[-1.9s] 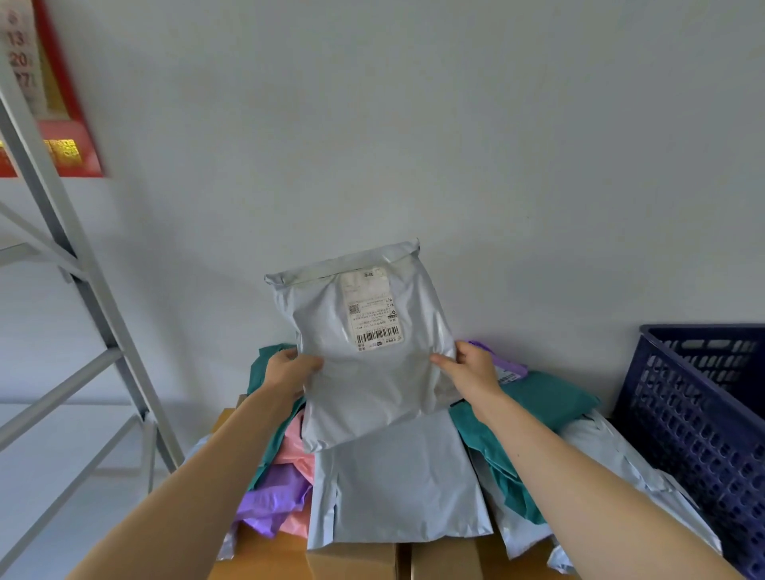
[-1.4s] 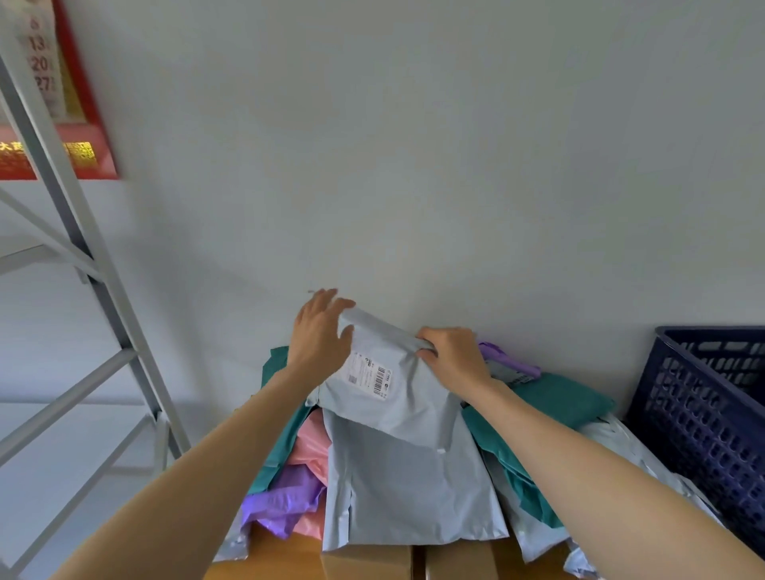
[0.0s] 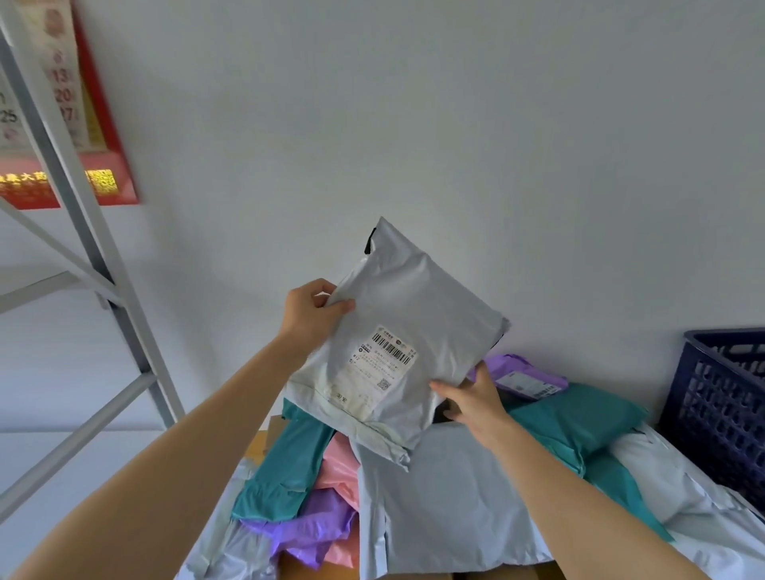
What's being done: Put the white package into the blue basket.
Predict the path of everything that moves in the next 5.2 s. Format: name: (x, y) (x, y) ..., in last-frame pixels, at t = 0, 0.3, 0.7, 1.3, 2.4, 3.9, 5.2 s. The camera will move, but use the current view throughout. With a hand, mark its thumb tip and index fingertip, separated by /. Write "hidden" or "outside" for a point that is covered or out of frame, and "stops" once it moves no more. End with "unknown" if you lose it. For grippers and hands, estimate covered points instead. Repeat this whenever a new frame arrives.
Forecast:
white package with barcode label: (394, 341) (394, 352) (458, 378) (757, 502) outside outside outside
left hand: (351, 305)/(341, 304) (341, 322)/(334, 319) (392, 366)/(392, 343) (593, 438)/(594, 395) outside outside/(745, 420) outside/(764, 439)
right hand: (427, 385)/(451, 360) (440, 378)/(468, 342) (510, 383)/(539, 346) outside outside outside outside

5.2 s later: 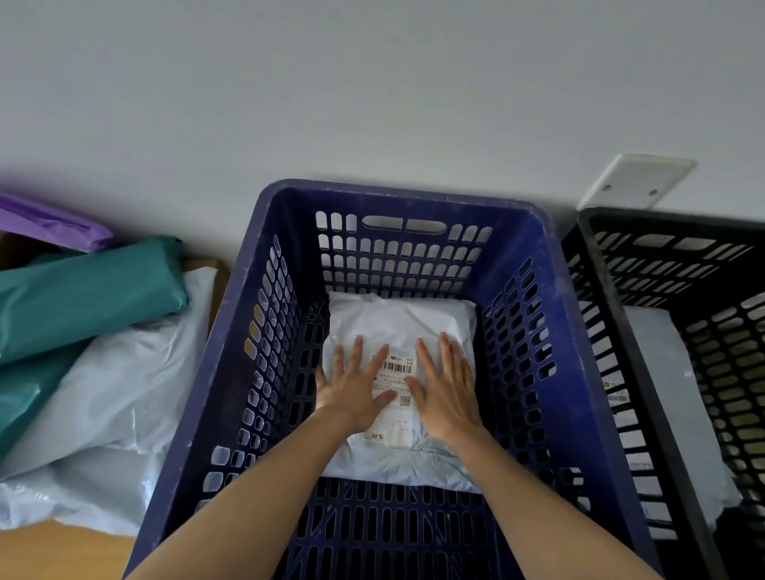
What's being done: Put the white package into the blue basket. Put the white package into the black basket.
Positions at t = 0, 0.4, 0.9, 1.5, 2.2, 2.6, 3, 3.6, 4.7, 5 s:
white package with barcode label: (399, 390) (398, 397) (356, 458) stops
left hand: (393, 388)/(383, 341) (386, 379)/(377, 335) (308, 324)/(304, 255) outside outside outside outside outside outside outside
right hand: (409, 371)/(425, 332) (424, 364)/(445, 329) (373, 308)/(412, 270) outside outside outside outside outside outside unknown

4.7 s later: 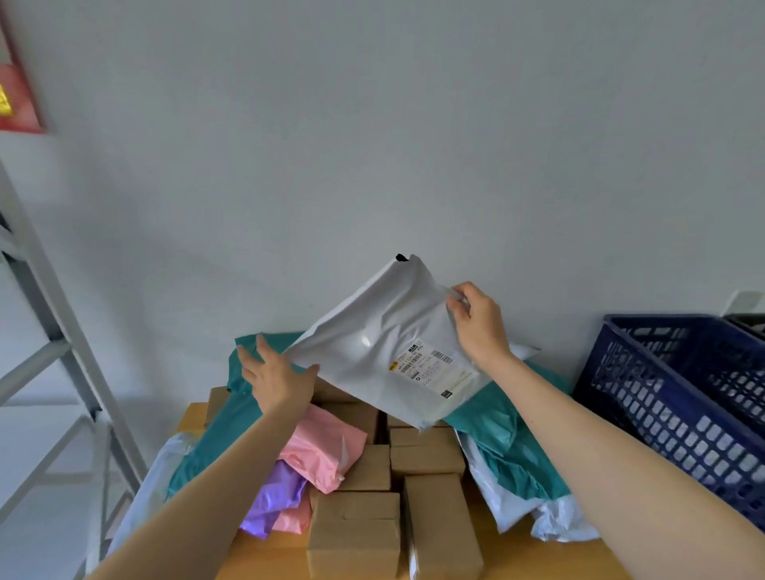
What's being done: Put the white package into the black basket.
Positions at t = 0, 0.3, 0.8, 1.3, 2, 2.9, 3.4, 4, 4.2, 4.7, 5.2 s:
white package with yellow-marked label: (394, 341) (412, 306) (439, 309) (445, 327) (510, 385) outside outside outside outside outside outside
left hand: (315, 365)/(257, 336) (370, 367)/(333, 348) (385, 344)/(375, 335) (374, 340)/(365, 328) (423, 370)/(413, 355) outside/(762, 474) outside outside outside outside outside
right hand: (452, 297)/(448, 300) (481, 260)/(477, 260) (526, 279)/(523, 290) (531, 338)/(532, 309) (616, 428)/(623, 384) outside outside outside outside outside outside

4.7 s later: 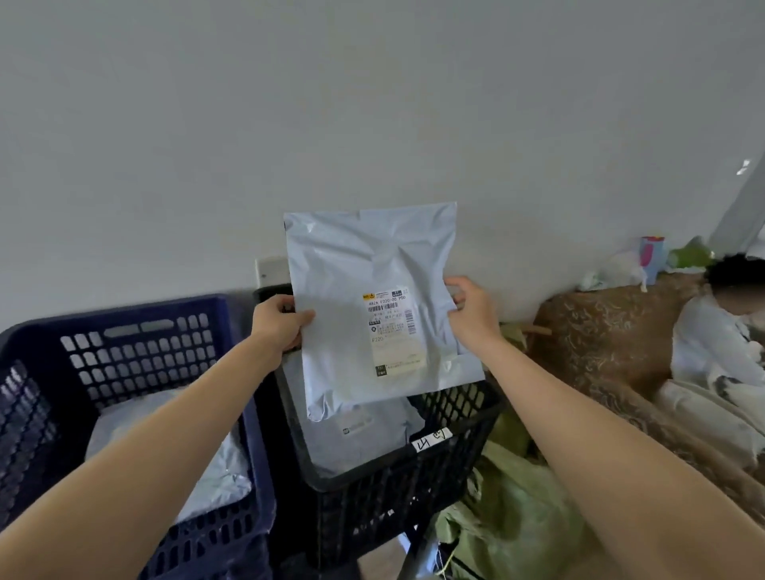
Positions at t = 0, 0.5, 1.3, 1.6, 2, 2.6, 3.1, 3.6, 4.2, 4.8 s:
white package with yellow-marked label: (378, 309) (386, 338) (358, 364) (355, 367) (355, 367) (353, 370) (370, 365) (370, 365) (370, 365) hidden
left hand: (312, 314)/(305, 303) (316, 357)/(312, 356) (297, 380)/(280, 381) (306, 392)/(282, 387) (310, 393)/(293, 381) (322, 384)/(305, 376) (324, 369)/(312, 358) (303, 349)/(293, 331) outside unknown
right hand: (457, 313)/(443, 282) (424, 340)/(408, 324) (391, 362)/(385, 349) (385, 365)/(387, 340) (363, 368)/(367, 354) (353, 373)/(362, 354) (360, 352)/(361, 337) (339, 337)/(330, 322) (91, 411)/(76, 383) outside

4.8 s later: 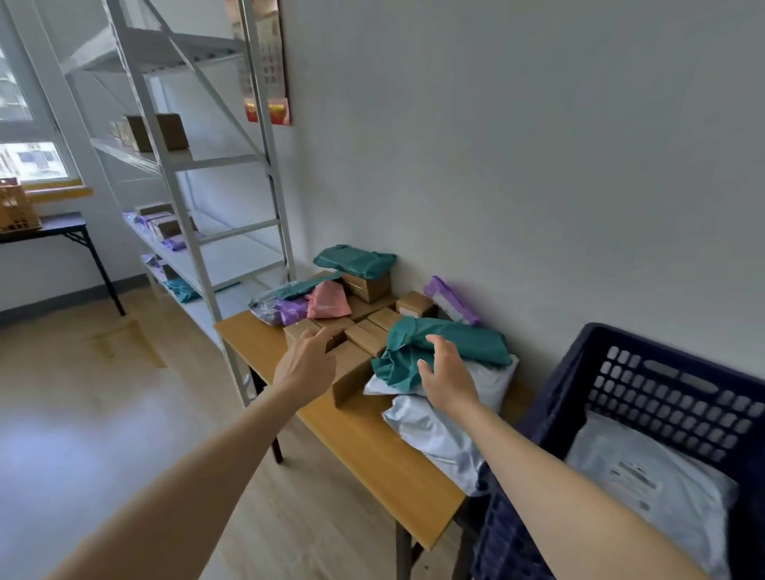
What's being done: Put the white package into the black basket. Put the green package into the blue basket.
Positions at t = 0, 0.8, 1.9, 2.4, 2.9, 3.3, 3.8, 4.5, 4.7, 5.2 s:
green package with white label: (355, 261) (355, 261) (351, 260) (351, 257) (343, 244) (333, 245) (327, 240) (306, 239) (299, 240) (284, 238)
left hand: (331, 351)/(338, 322) (296, 288)/(299, 275) (328, 264)/(339, 253) (329, 258)/(339, 252) (324, 236)/(330, 232) (315, 244)/(316, 242) (304, 244)/(306, 244) (283, 239)/(289, 237) (277, 239)/(284, 237) (263, 240)/(272, 236)
right hand: (421, 355)/(427, 333) (350, 287)/(356, 274) (352, 273)/(354, 262) (351, 270)/(352, 257) (347, 248)/(349, 232) (330, 250)/(335, 229) (323, 252)/(353, 241) (298, 249)/(318, 242) (290, 249)/(308, 241) (274, 244)/(289, 236)

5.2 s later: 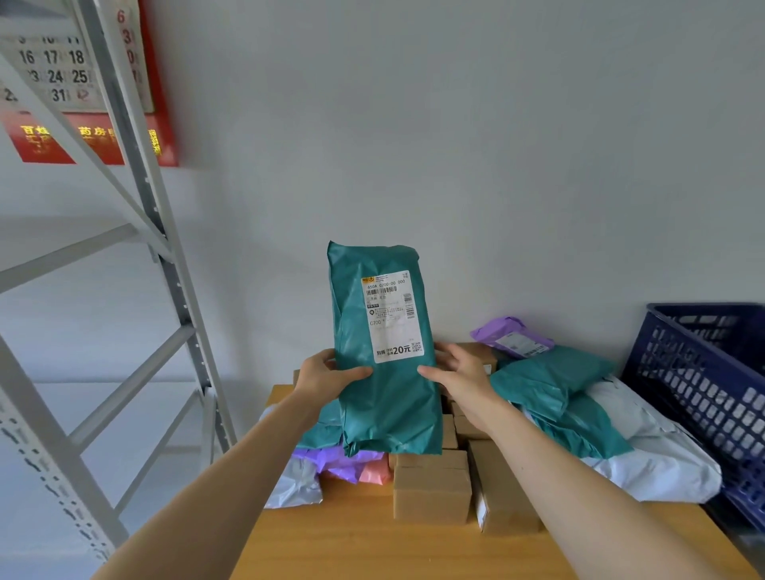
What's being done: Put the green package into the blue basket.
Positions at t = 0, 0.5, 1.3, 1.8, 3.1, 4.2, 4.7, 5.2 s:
green package with white label: (382, 349) (398, 367) (640, 436) outside outside (713, 403) (714, 404) (721, 403)
left hand: (372, 369)/(347, 356) (383, 386)/(359, 365) (624, 447)/(571, 402) outside outside (713, 398)/(693, 404) (716, 409)/(682, 383) (721, 395)/(702, 381)
right hand: (418, 366)/(425, 342) (431, 392)/(439, 363) (687, 480)/(705, 456) outside outside (746, 415)/(725, 402) (734, 411)/(716, 386) (724, 397)/(705, 373)

